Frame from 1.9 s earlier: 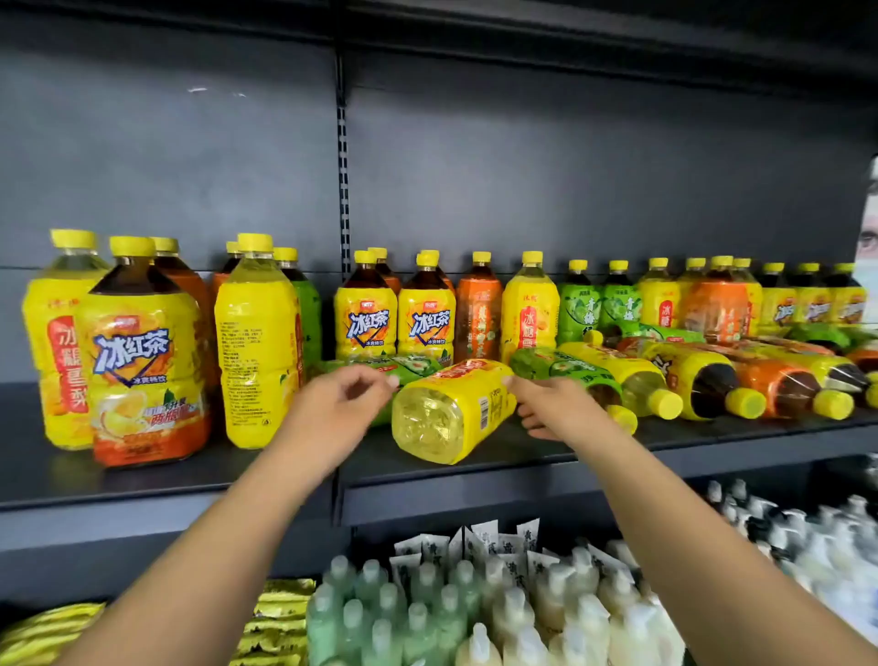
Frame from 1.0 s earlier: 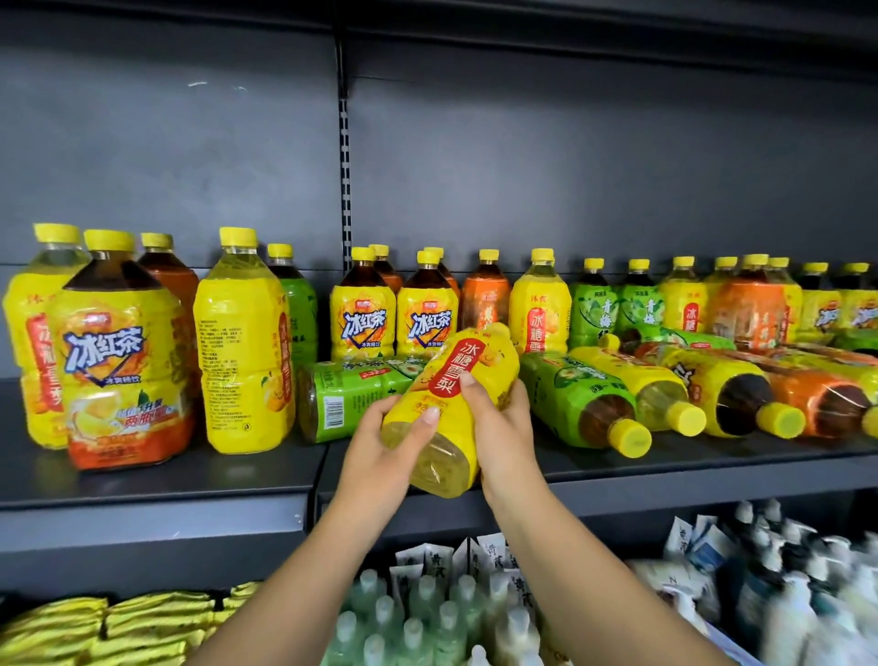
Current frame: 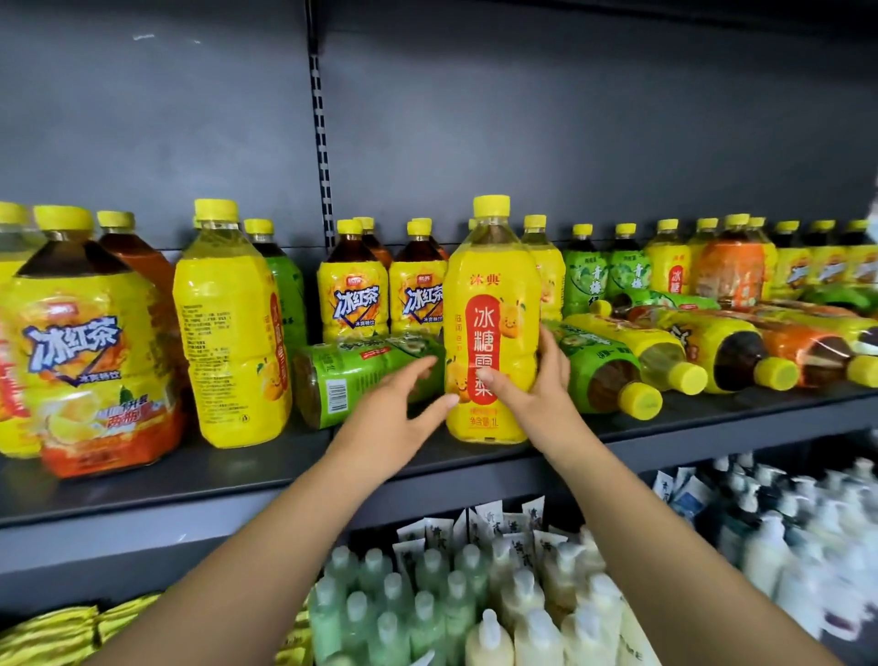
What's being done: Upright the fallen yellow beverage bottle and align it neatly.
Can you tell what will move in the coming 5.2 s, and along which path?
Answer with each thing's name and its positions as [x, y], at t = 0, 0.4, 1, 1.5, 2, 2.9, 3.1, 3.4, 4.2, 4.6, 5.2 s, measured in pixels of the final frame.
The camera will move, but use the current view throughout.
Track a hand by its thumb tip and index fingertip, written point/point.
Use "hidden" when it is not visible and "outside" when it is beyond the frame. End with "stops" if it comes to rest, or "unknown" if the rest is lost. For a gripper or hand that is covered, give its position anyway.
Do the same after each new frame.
yellow pear drink bottle: [491, 330] [491, 317] [491, 310] stops
green plum tea bottle: [364, 373] [390, 370] [370, 401] [332, 381] [349, 332] [361, 331] stops
green plum tea bottle: [597, 371] [597, 371] [597, 371] [597, 371] [597, 371] [597, 371] [597, 371] [597, 371] [610, 378] [694, 337] [590, 323]
left hand: [457, 395]/[439, 345] [380, 365]/[356, 339] [380, 426]/[363, 389] [358, 446]/[298, 362] [405, 418]/[296, 344] [452, 422]/[457, 436] [538, 416]/[524, 438] [549, 418]/[529, 447] [576, 429]/[534, 436] [672, 397]/[618, 317] [575, 314]/[536, 295]
right hand: [472, 366]/[531, 316] [483, 352]/[527, 329] [425, 353]/[438, 384] [338, 319]/[367, 299] [330, 320]/[371, 251] [597, 375]/[597, 372] [627, 400]/[642, 370] [601, 428]/[603, 339] [608, 422]/[596, 392] [703, 288]/[705, 261] [577, 256]/[585, 231]

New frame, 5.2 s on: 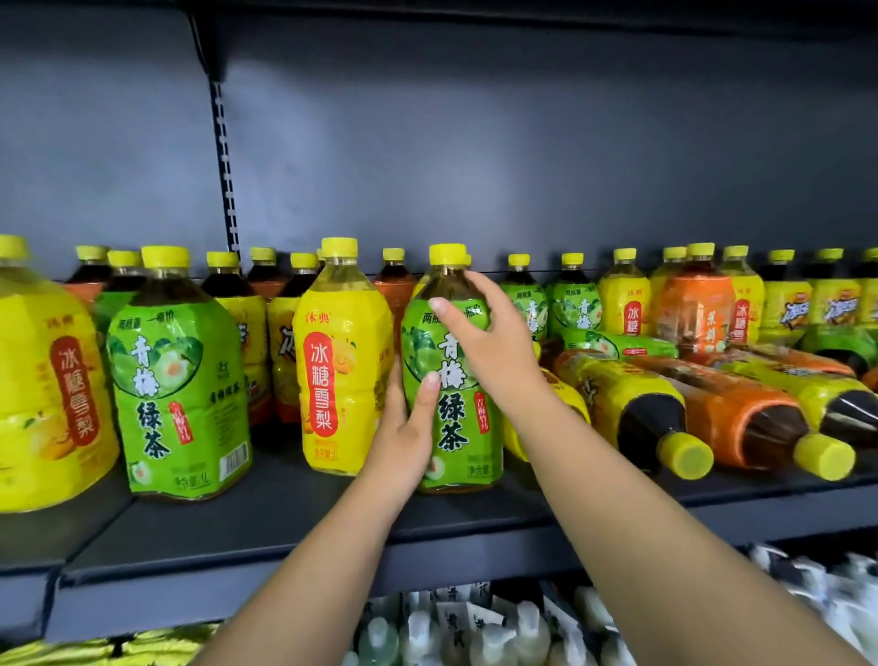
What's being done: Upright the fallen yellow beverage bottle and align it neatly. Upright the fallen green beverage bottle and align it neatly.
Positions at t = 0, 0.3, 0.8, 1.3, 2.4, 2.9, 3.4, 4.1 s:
green plum tea bottle: [451, 378] [441, 371] [432, 357] stops
yellow pear drink bottle: [556, 405] [556, 405] [556, 405] [532, 409] [534, 357] [535, 351] [519, 360] [525, 357]
left hand: [430, 366]/[405, 340] [422, 363]/[390, 336] [512, 429]/[478, 374] [502, 495]/[480, 512] [549, 442]/[495, 370] [538, 439]/[486, 372] [545, 445]/[481, 373] [598, 468]/[563, 451]
right hand: [429, 298]/[460, 266] [426, 297]/[455, 267] [535, 407]/[556, 337] [549, 461]/[567, 406] [523, 232]/[536, 238] [547, 209]/[571, 257] [519, 264]/[530, 247] [645, 475]/[622, 384]

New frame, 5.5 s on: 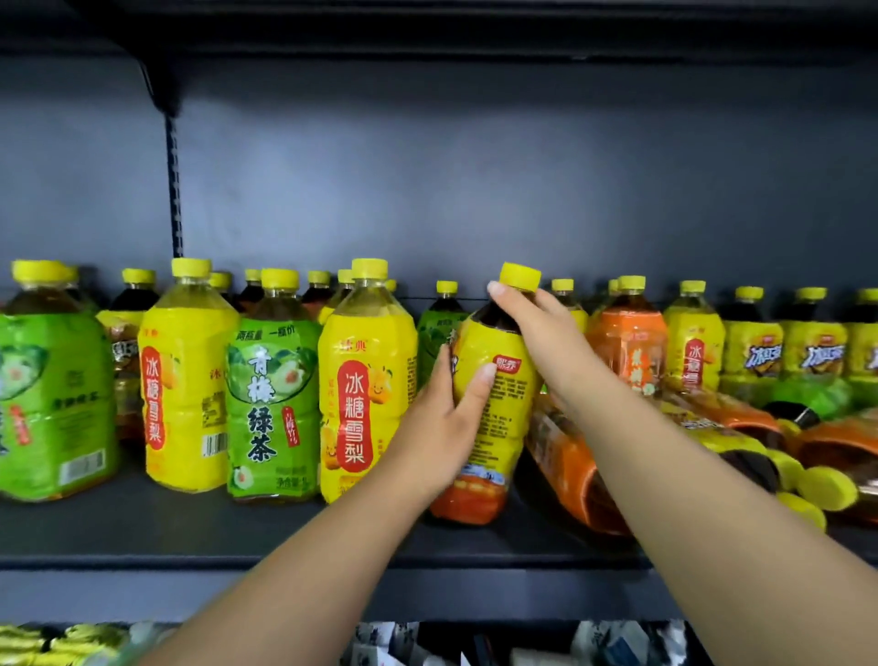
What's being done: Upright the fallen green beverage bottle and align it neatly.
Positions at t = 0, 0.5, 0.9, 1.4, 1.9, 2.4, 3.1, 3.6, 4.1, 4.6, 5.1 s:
yellow-label iced black tea bottle: [490, 405] [489, 401] [477, 405] [480, 414] [463, 415] [463, 410] [458, 415] [449, 414] [444, 412] [465, 402] [464, 372]
green plum tea bottle: [547, 388] [547, 388] [547, 388] [547, 388] [537, 392] [496, 409] [505, 365] [503, 364] [493, 370] [492, 363] [508, 344]
orange jasmine tea bottle: [576, 467] [576, 467] [576, 467] [576, 467] [576, 467] [576, 467] [576, 467] [576, 467] [576, 467] [576, 467] [627, 469]
left hand: [500, 360]/[472, 329] [474, 376]/[443, 339] [493, 387]/[417, 322] [535, 323]/[492, 234] [514, 315]/[475, 259] [497, 287]/[484, 273] [492, 283]/[479, 270] [487, 277]/[453, 257] [481, 278]/[446, 259] [516, 286]/[466, 253] [593, 427]/[586, 413]
right hand: [483, 284]/[484, 293] [457, 308]/[493, 303] [453, 294]/[484, 302] [561, 335]/[564, 346] [516, 357]/[515, 356] [467, 394]/[473, 365] [480, 322]/[486, 308] [485, 285]/[481, 282] [476, 306]/[473, 293] [490, 310]/[498, 313] [691, 486]/[584, 456]

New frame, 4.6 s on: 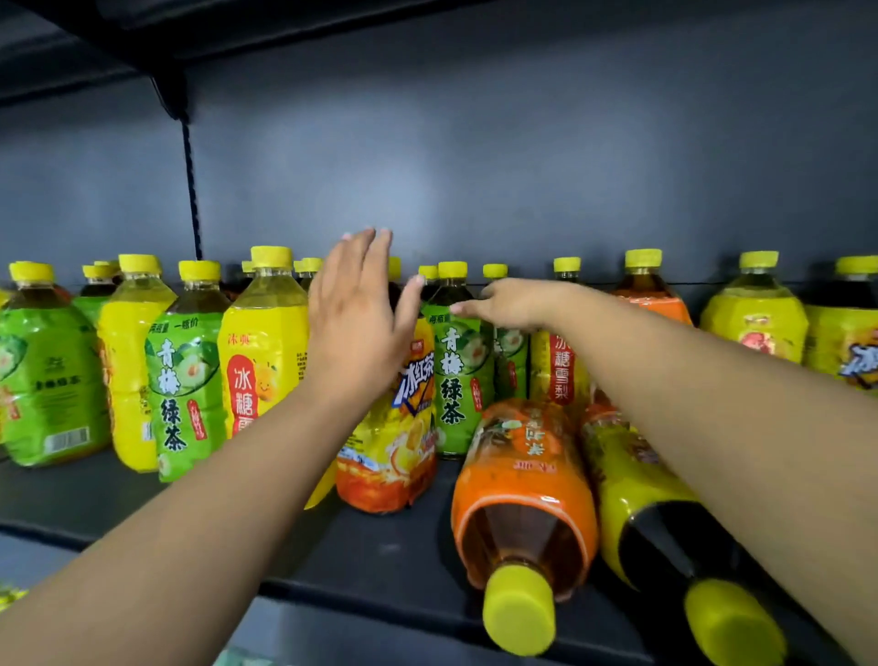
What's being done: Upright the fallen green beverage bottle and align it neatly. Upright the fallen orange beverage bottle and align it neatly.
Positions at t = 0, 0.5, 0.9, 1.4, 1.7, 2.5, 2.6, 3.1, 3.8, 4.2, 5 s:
yellow-label iced black tea bottle: [388, 405] [374, 380] stops
green plum tea bottle: [457, 360] [443, 333] stops
orange jasmine tea bottle: [524, 501] [518, 505] [506, 508] [490, 433] [514, 381] [517, 370] [537, 367] stops
yellow-label iced black tea bottle: [658, 501] [658, 501] [658, 501] [658, 501] [658, 501] [658, 501] [658, 501] [713, 569] [680, 477] [603, 405] [461, 400]
left hand: [422, 270]/[382, 233] [488, 454]/[515, 431] [474, 449]/[512, 433] [444, 351]/[495, 342] [506, 351]/[467, 306] [524, 371]/[512, 333] [584, 447]/[588, 388] outside/[771, 525] [786, 417]/[665, 400] [681, 270]/[625, 294] [515, 403]/[401, 313]
right hand: [445, 298]/[476, 301] [503, 572]/[453, 492] [506, 661]/[501, 532] [433, 394]/[450, 332] [490, 253]/[489, 279] [545, 301]/[560, 299] [594, 350]/[593, 352] [771, 652]/[780, 615] outside/[754, 616] outside/[756, 613] [742, 575]/[725, 488]

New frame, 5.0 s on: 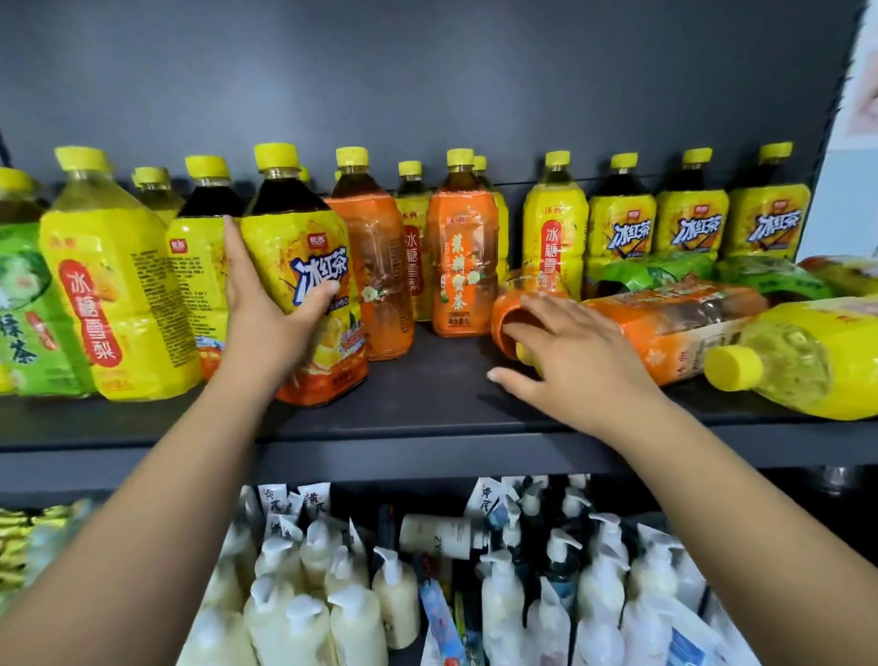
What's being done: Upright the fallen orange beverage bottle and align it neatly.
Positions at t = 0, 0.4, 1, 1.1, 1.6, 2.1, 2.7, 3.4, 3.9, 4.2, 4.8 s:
yellow-label iced black tea bottle: [302, 286] [313, 281] [326, 275] [326, 274] [328, 294] stops
orange jasmine tea bottle: [528, 309] [532, 311] [512, 300] [510, 288] [463, 268] [458, 274] [508, 260] [528, 253] [525, 250] stops
green plum tea bottle: [648, 273] [648, 273] [648, 273] [648, 273] [648, 273] [648, 273] [648, 273] [629, 286] [617, 284] [613, 286] [635, 283]
left hand: [334, 277]/[221, 206] [329, 272]/[230, 220] [332, 285]/[256, 230] [329, 284]/[260, 225] [440, 339]/[364, 228] [467, 287]/[387, 209] [530, 272]/[457, 209] [552, 266]/[482, 201] [553, 272]/[486, 198] unknown
right hand: [482, 368]/[489, 322] [536, 381]/[520, 358] [491, 316]/[491, 266] [473, 288]/[475, 223] [433, 116]/[448, 57] [509, 230]/[507, 228] [603, 256]/[602, 273] [595, 289]/[607, 258] [586, 298]/[591, 258] [590, 307]/[587, 262] [623, 284]/[612, 254]

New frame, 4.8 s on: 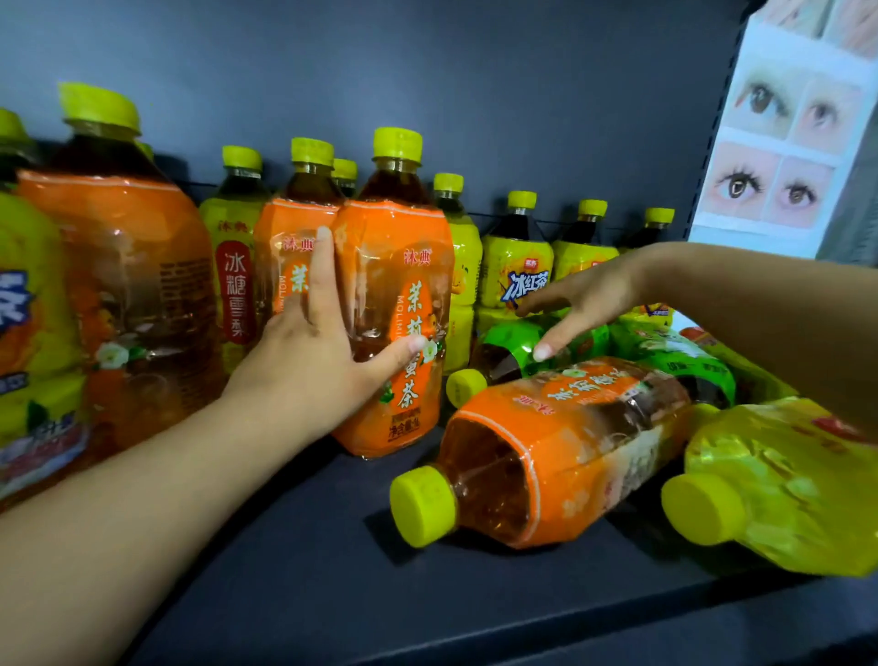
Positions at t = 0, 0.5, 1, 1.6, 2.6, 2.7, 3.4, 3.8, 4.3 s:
orange jasmine tea bottle: [391, 302] [403, 306] [404, 302] [403, 304] [450, 288] [452, 291] [512, 280] stops
green plum tea bottle: [535, 350] [519, 353] [515, 349] [530, 295] [523, 296] [525, 296] [579, 293] stops
orange jasmine tea bottle: [556, 446] [556, 446] [556, 446] [556, 446] [556, 446] [556, 446] [539, 441] [512, 406] [431, 335]
left hand: [427, 341]/[319, 214] [453, 215]/[357, 136] [438, 233]/[369, 151] [428, 232]/[364, 154] [461, 302]/[440, 202] [457, 297]/[441, 202] [592, 520]/[495, 384] [489, 404]/[440, 306] [465, 162]/[439, 156]
right hand: [524, 353]/[507, 309] [496, 339]/[480, 313] [506, 346]/[479, 316] [544, 211]/[510, 253] [512, 239]/[539, 213] [510, 244]/[538, 219] [703, 443]/[590, 367] [548, 505]/[486, 358] [479, 334]/[413, 317]

